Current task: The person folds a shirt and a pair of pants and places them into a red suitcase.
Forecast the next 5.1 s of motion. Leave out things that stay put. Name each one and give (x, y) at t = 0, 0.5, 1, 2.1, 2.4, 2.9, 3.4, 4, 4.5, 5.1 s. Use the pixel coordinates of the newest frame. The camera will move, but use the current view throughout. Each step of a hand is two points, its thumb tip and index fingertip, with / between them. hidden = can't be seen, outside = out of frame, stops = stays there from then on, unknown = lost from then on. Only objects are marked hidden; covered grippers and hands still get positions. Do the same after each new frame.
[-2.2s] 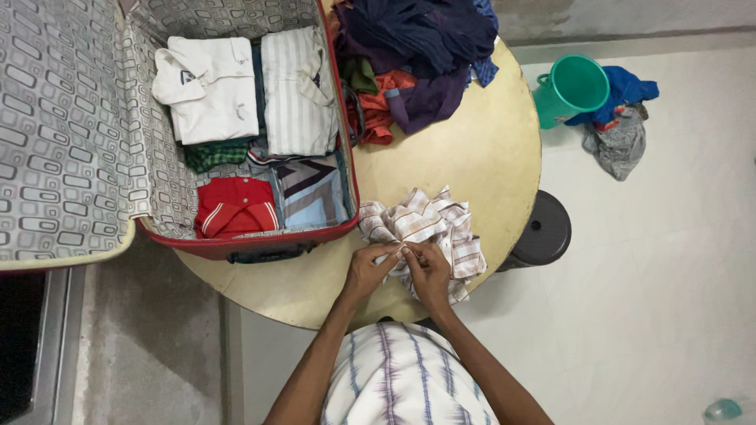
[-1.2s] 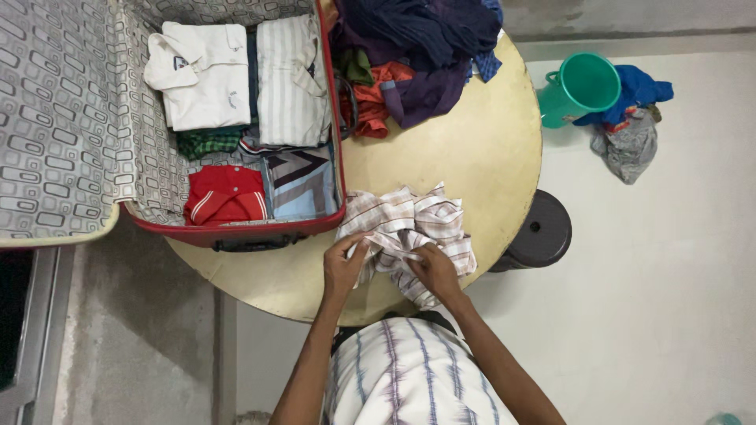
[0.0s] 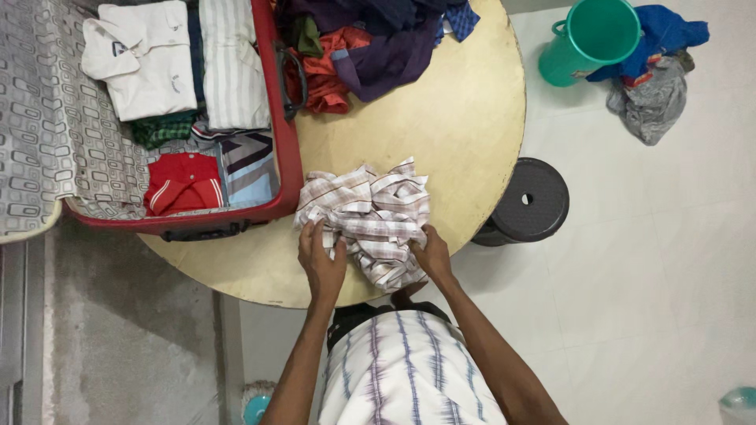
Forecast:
white and brown plaid shirt: (370, 221) (356, 216) (358, 232) (360, 194) (351, 209) (332, 218) (374, 246) (378, 146) (352, 4) (352, 4)
left hand: (341, 241)/(322, 222) (353, 229)/(352, 219) (343, 227)/(355, 216) (292, 183)/(317, 169) (316, 226)/(324, 218) (303, 207)/(315, 194) (348, 236)/(361, 222) (331, 220)/(336, 207) (309, 224)/(316, 209) (268, 216)/(273, 198)
right hand: (410, 241)/(423, 224) (351, 282)/(341, 266) (389, 214)/(398, 200) (383, 187)/(362, 184) (365, 211)/(353, 209) (353, 234)/(348, 229) (382, 222)/(376, 225) (390, 96)/(371, 94) (385, 59)/(381, 58) (319, 171)/(314, 164)

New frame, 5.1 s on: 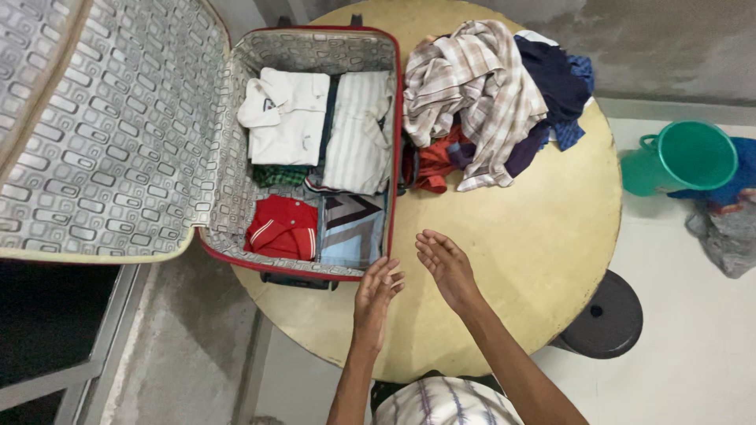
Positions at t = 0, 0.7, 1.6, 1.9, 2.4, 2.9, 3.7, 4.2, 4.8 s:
blue and grey geometric-patterned cloth: (351, 230) (358, 230) (365, 232) (366, 230) (348, 217) (412, 262) (487, 310) (500, 299) (506, 304)
left hand: (387, 277)/(387, 259) (348, 228)/(335, 215) (348, 221)/(346, 215) (353, 221)/(346, 217) (331, 223)/(321, 216) (389, 278)/(381, 265) (472, 304)/(483, 319) (458, 297)/(454, 303) (497, 294)/(498, 308)
right hand: (434, 242)/(426, 233) (345, 260)/(343, 255) (346, 258)/(349, 260) (347, 259)/(351, 262) (346, 274)/(345, 267) (427, 305)/(440, 273) (508, 315)/(501, 332) (551, 301)/(544, 319) (506, 328)/(508, 309)

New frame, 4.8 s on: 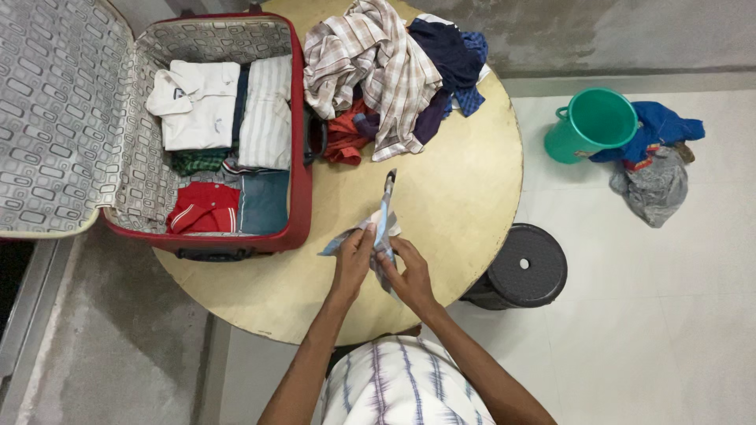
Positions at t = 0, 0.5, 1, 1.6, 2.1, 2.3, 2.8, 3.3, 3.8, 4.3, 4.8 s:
blue and grey geometric-patterned cloth: (382, 236) (385, 249) (398, 247) (388, 232) (387, 236) (389, 232) (397, 241) (369, 256) (370, 265) (357, 259) (364, 258)
left hand: (373, 229)/(379, 243) (377, 247)/(381, 233) (372, 244)/(376, 228) (281, 234)/(284, 222) (237, 235)/(236, 223) (264, 230)/(264, 218) (378, 232)/(382, 218) (364, 288)/(348, 230) (332, 268)/(344, 251) (322, 242)/(337, 231) (335, 254)/(340, 239)
right hand: (381, 256)/(384, 241) (399, 245)/(395, 254) (434, 233)/(426, 242) (509, 206)/(498, 224) (554, 209)/(537, 219) (526, 211)/(524, 214) (379, 271)/(386, 227) (363, 257)/(360, 247) (372, 251)/(371, 244) (371, 263)/(360, 257) (378, 249)/(368, 246)

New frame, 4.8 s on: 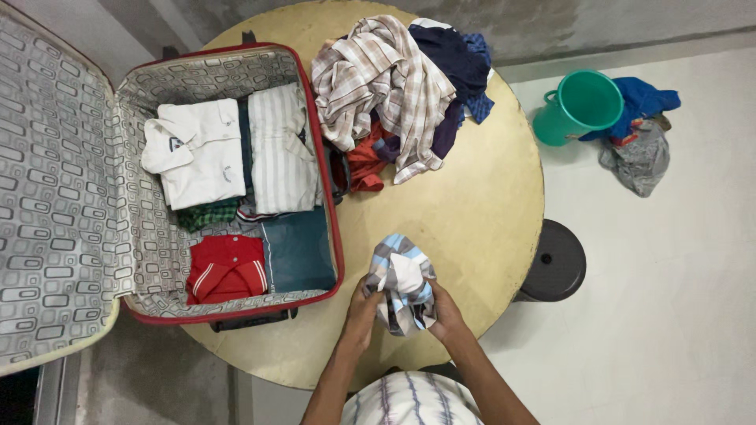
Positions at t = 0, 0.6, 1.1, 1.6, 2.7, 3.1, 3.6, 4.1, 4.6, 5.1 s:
blue and grey geometric-patterned cloth: (403, 283) (399, 234) (389, 97) stops
teal garment with white trim: (298, 251) (298, 251) (298, 251) (298, 251) (298, 251) (298, 251) (298, 251) (291, 253) (270, 251) (245, 313)
left hand: (382, 292)/(381, 272) (392, 244)/(378, 223) (371, 235)/(370, 221) (355, 271)/(353, 253) (294, 229)/(286, 228) (297, 235)/(289, 227) (299, 239)/(298, 232) (306, 245)/(304, 228) (290, 239)/(289, 224) (258, 255)/(249, 243)
right hand: (424, 277)/(411, 275) (438, 222)/(418, 222) (424, 222)/(406, 220) (393, 250)/(381, 244) (296, 289)/(292, 278) (302, 302)/(298, 299) (304, 301)/(298, 297) (286, 290)/(283, 280) (308, 263)/(312, 257) (328, 270)/(326, 257)

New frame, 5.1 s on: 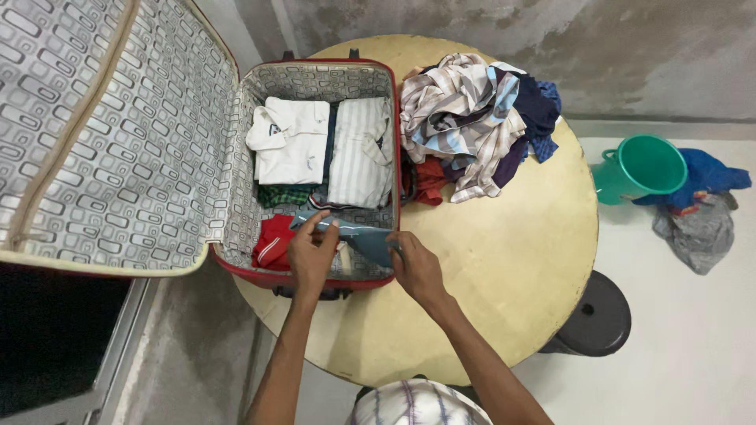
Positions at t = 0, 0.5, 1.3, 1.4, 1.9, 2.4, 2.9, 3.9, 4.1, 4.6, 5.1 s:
teal garment with white trim: (358, 236) (565, 300) (602, 294) (608, 301) (571, 284) (559, 298) (569, 301) (597, 290) (598, 293) (594, 305) (615, 328)
left hand: (336, 225)/(329, 215) (405, 257)/(398, 245) (472, 257)/(463, 241) (485, 266)/(477, 246) (496, 284)/(492, 274) (489, 260)/(486, 255) (499, 257)/(495, 252) (450, 254)/(445, 247) (447, 252)/(445, 247) (478, 253)/(481, 248) (511, 258)/(513, 250)
right hand: (392, 251)/(393, 238) (491, 273)/(495, 257) (541, 261)/(539, 249) (534, 258)/(533, 247) (528, 247)/(528, 240) (512, 258)/(511, 252) (505, 282)/(502, 270) (594, 240)/(592, 235) (605, 244)/(600, 240) (573, 253)/(563, 248) (513, 297)/(528, 253)

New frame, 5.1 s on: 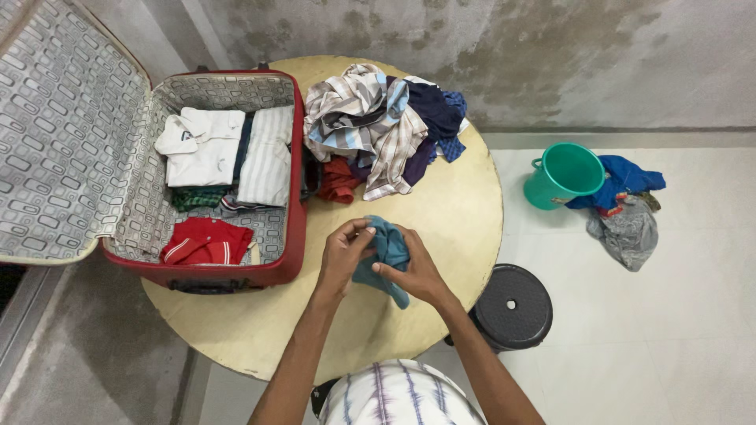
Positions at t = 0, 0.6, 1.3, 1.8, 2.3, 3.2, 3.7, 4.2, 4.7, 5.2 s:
teal garment with white trim: (384, 256) (371, 274) (370, 260) (342, 263) (327, 265) (334, 271) (336, 244) (341, 194) (346, 189) (342, 213)
left hand: (371, 230)/(376, 224) (334, 240)/(339, 236) (341, 248)/(333, 237) (346, 257)/(348, 251) (347, 267)/(338, 256) (338, 274)/(338, 263) (299, 223)/(300, 217) (286, 144)/(288, 137) (307, 129)/(309, 126) (348, 166)/(349, 159)
right hand: (377, 267)/(391, 227) (387, 294)/(390, 265) (407, 245)/(403, 240) (364, 251)/(374, 221) (344, 251)/(359, 228) (359, 270)/(357, 267) (393, 222)/(392, 217) (412, 163)/(408, 156) (393, 161)/(400, 163) (368, 202)/(375, 206)

